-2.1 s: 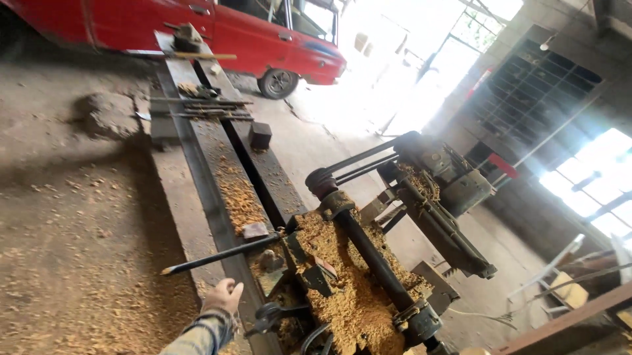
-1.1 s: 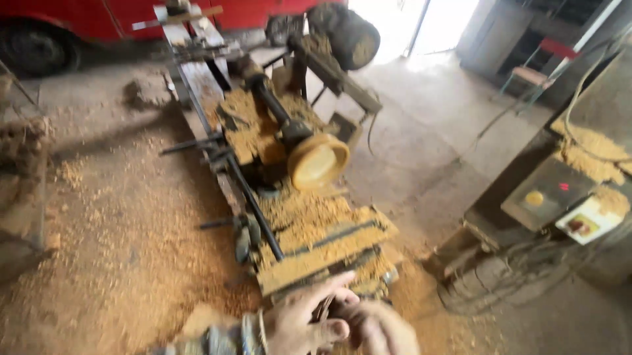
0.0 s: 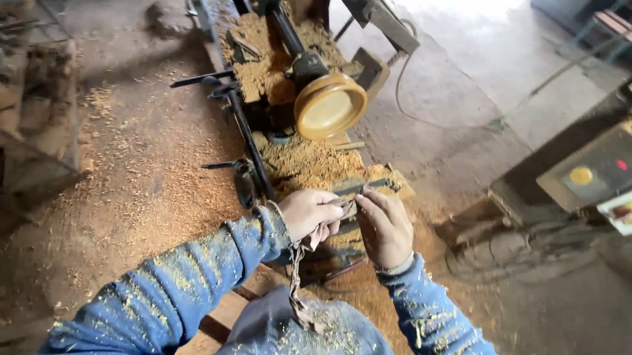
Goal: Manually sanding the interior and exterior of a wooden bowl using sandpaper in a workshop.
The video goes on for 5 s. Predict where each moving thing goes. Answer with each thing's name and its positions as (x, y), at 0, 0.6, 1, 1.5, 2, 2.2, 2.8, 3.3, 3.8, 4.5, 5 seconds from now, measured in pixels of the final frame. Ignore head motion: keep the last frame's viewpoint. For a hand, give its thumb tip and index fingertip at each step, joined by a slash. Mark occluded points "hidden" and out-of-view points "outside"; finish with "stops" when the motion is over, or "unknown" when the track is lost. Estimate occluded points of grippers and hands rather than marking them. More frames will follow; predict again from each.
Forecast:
folded brown sandpaper strip: (341, 209) (342, 150) (329, 129) (327, 117) (328, 118) (328, 119) (329, 118) stops
left hand: (340, 208)/(345, 205) (342, 145)/(346, 134) (329, 135)/(328, 122) (322, 144)/(320, 130) (321, 144)/(321, 127) (319, 145)/(320, 127) (318, 147)/(320, 127) (318, 147)/(320, 129) (319, 149)/(321, 131) (320, 147)/(320, 127) (321, 149)/(322, 125)
right hand: (358, 206)/(356, 195) (350, 142)/(349, 130) (334, 137)/(334, 119) (335, 138)/(323, 128) (330, 141)/(323, 128) (330, 142)/(325, 130) (328, 150)/(323, 132) (330, 149)/(325, 134) (327, 143)/(321, 127) (326, 142)/(320, 128) (321, 129)/(320, 120)

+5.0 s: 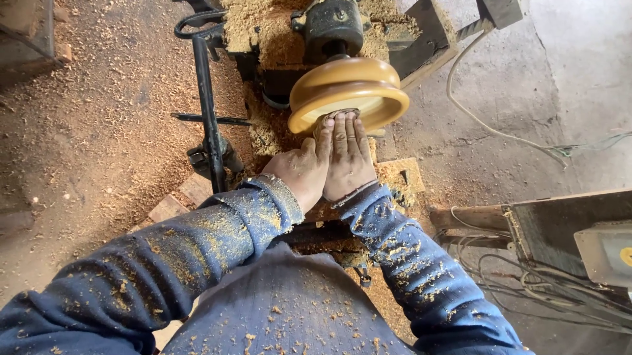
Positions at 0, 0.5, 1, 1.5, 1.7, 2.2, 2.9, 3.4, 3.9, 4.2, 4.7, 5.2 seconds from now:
left hand: (317, 164)/(328, 127) (316, 169)/(324, 139) (312, 172)/(320, 145) (309, 171)/(317, 144) (309, 170)/(316, 143) (308, 167)/(316, 144) (308, 173)/(312, 150) (312, 167)/(312, 148) (317, 158)/(311, 139) (310, 170)/(307, 158) (308, 166)/(310, 149) (302, 171)/(310, 151)
right hand: (324, 134)/(327, 120) (332, 150)/(326, 128) (334, 164)/(326, 135) (325, 163)/(325, 135) (328, 161)/(322, 134) (332, 154)/(327, 135) (315, 136)/(325, 128) (323, 145)/(330, 126) (333, 150)/(326, 129) (333, 152)/(326, 132) (335, 132)/(352, 137) (322, 144)/(324, 134)

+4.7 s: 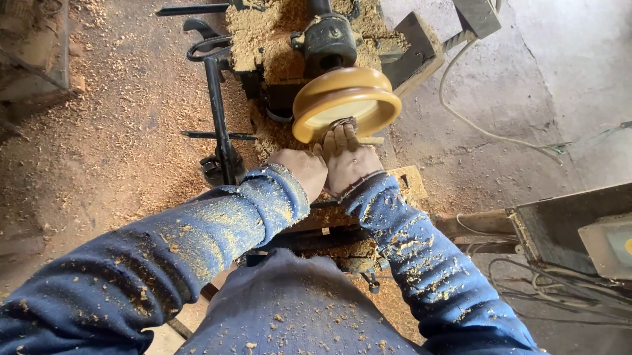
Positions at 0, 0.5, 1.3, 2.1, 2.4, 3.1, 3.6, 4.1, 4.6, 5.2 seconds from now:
folded brown sandpaper strip: (341, 123) (338, 124) (344, 125) (340, 128) (337, 126) (337, 122) (338, 120) (338, 123) (328, 164) (310, 221)
left hand: (311, 169)/(312, 154) (306, 173)/(313, 154) (331, 154)/(317, 145) (311, 175)/(319, 139) (314, 171)/(320, 144) (329, 137)/(309, 150) (318, 142)/(305, 143) (322, 148)/(312, 142) (332, 173)/(311, 208) (287, 295)/(304, 273)
right hand: (336, 140)/(351, 143) (324, 148)/(324, 138) (349, 161)/(337, 134) (328, 155)/(327, 132) (329, 159)/(326, 134) (341, 162)/(330, 131) (341, 158)/(332, 127) (334, 157)/(324, 129) (336, 181)/(329, 156) (310, 239)/(304, 229)

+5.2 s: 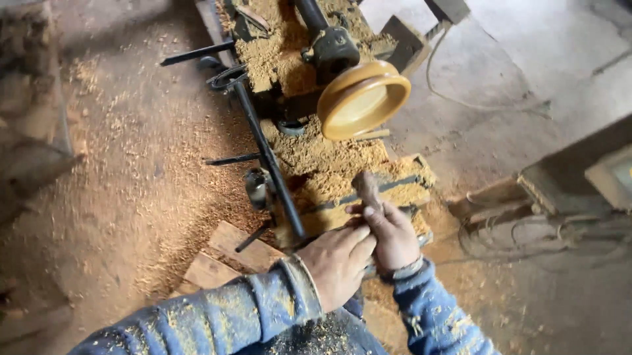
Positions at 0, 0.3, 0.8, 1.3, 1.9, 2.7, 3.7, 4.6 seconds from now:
folded brown sandpaper strip: (367, 192) (350, 226) (392, 201) (370, 147) (347, 137) (342, 139) (331, 140) (330, 135)
left hand: (368, 255)/(376, 233) (344, 226)/(358, 199) (383, 216)/(379, 211) (361, 155)/(362, 176) (385, 102)/(362, 139) (385, 120)/(370, 145) (389, 124)/(368, 143) (391, 128)/(365, 141)
right hand: (367, 212)/(359, 205) (344, 231)/(333, 231) (405, 217)/(392, 194) (358, 160)/(363, 164) (337, 144)/(349, 128) (343, 150)/(355, 130) (338, 142)/(347, 138) (337, 120)/(341, 131)

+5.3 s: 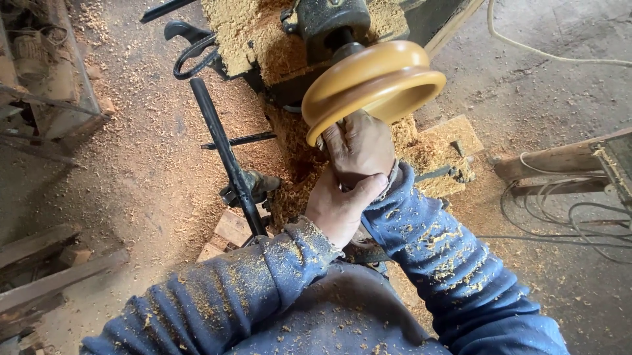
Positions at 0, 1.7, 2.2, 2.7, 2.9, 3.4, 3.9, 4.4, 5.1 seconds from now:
folded brown sandpaper strip: (322, 143) (325, 129) (329, 129) (333, 129) (332, 128) (337, 127) (351, 116) (342, 126) (355, 117)
right hand: (327, 118)/(335, 129) (335, 87)/(341, 74) (338, 101)/(349, 112) (351, 102)/(357, 113) (354, 104)/(358, 112) (360, 101)/(360, 107) (368, 90)/(375, 103) (375, 159)/(388, 109) (403, 124)/(408, 103)

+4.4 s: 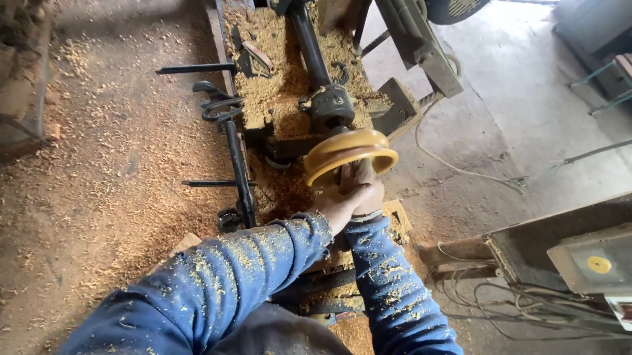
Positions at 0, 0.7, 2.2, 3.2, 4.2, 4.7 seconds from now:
folded brown sandpaper strip: (338, 176) (327, 183) (323, 186) (323, 183) (322, 182) (352, 180)
left hand: (371, 190)/(363, 170) (364, 185)/(349, 164) (378, 180)/(355, 198) (369, 174)/(350, 191) (368, 177)/(352, 194) (394, 196)/(377, 208)
right hand: (362, 197)/(365, 172) (364, 192)/(366, 180) (361, 196)/(361, 187) (362, 201)/(362, 194) (365, 185)/(362, 183) (367, 194)/(363, 194)

